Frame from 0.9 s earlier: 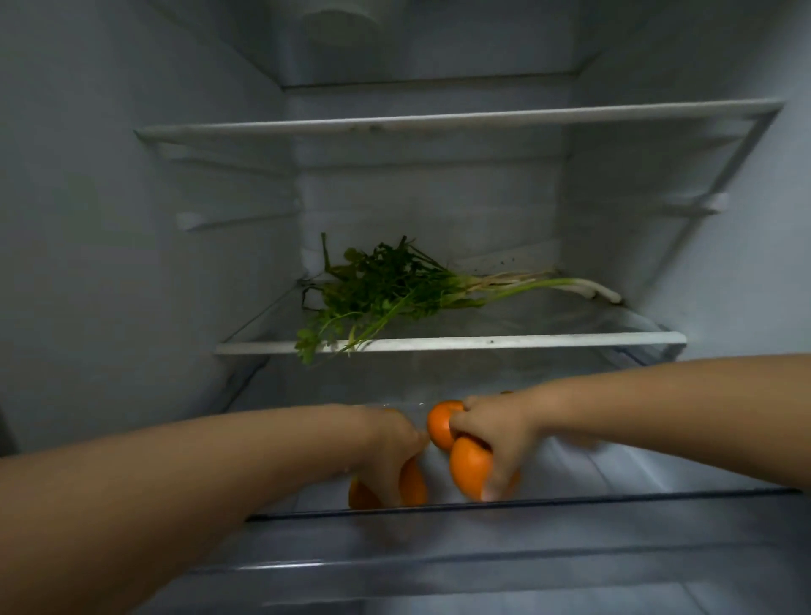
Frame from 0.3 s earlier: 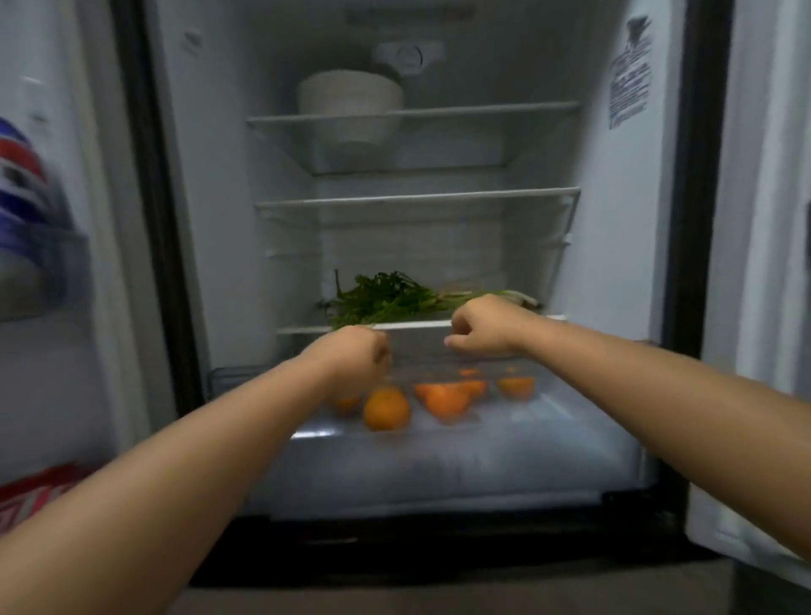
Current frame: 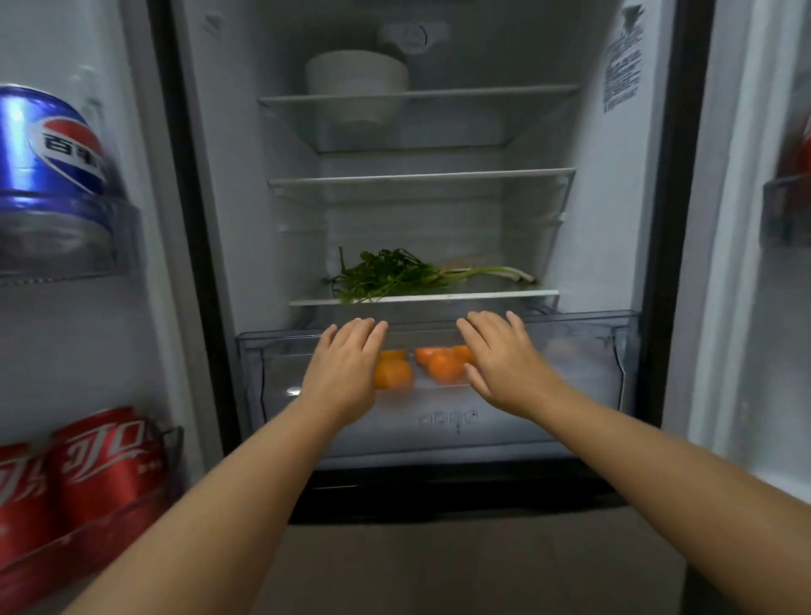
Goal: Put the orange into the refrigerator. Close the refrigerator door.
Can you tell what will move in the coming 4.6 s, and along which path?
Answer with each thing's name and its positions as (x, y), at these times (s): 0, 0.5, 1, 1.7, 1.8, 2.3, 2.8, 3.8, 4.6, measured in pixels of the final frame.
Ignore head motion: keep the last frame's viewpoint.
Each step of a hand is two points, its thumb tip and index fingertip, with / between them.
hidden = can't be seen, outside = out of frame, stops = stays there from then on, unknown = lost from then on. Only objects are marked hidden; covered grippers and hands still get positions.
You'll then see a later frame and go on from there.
clear plastic fridge drawer: (437, 387) (437, 369) (432, 350) (450, 335) stops
left refrigerator door: (82, 317) (82, 317) (82, 317) (82, 317) (82, 317) (82, 317) outside (330, 293) (330, 293)
right refrigerator door: (758, 266) (758, 266) (758, 266) (758, 266) (758, 266) (758, 266) (758, 266) (758, 266) (727, 263)
left hand: (359, 364)/(381, 305) (361, 352)/(370, 309) (376, 322)/(379, 285) (205, 317)/(207, 309) (131, 348)/(141, 338) outside outside (719, 497)/(716, 419) (691, 498)/(690, 448)
right hand: (477, 379)/(472, 334) (470, 332)/(454, 315) (437, 325)/(439, 298) (344, 376)/(343, 355) (297, 396)/(300, 377) outside outside/(166, 540) outside outside

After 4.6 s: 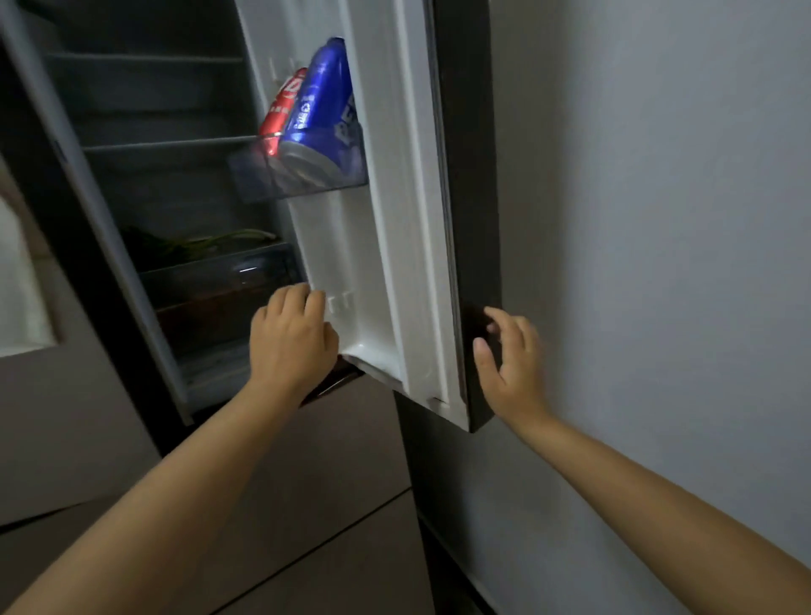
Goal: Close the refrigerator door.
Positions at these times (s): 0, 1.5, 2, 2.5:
left refrigerator door: (63, 317) outside outside outside
right refrigerator door: (380, 203) (245, 211) (234, 218) (183, 233)
left hand: (313, 356)/(309, 327) (93, 391)/(110, 358) (58, 335)/(12, 292) outside
right hand: (476, 336)/(479, 310) (191, 350)/(152, 309) (174, 344)/(155, 309) (116, 307)/(129, 295)

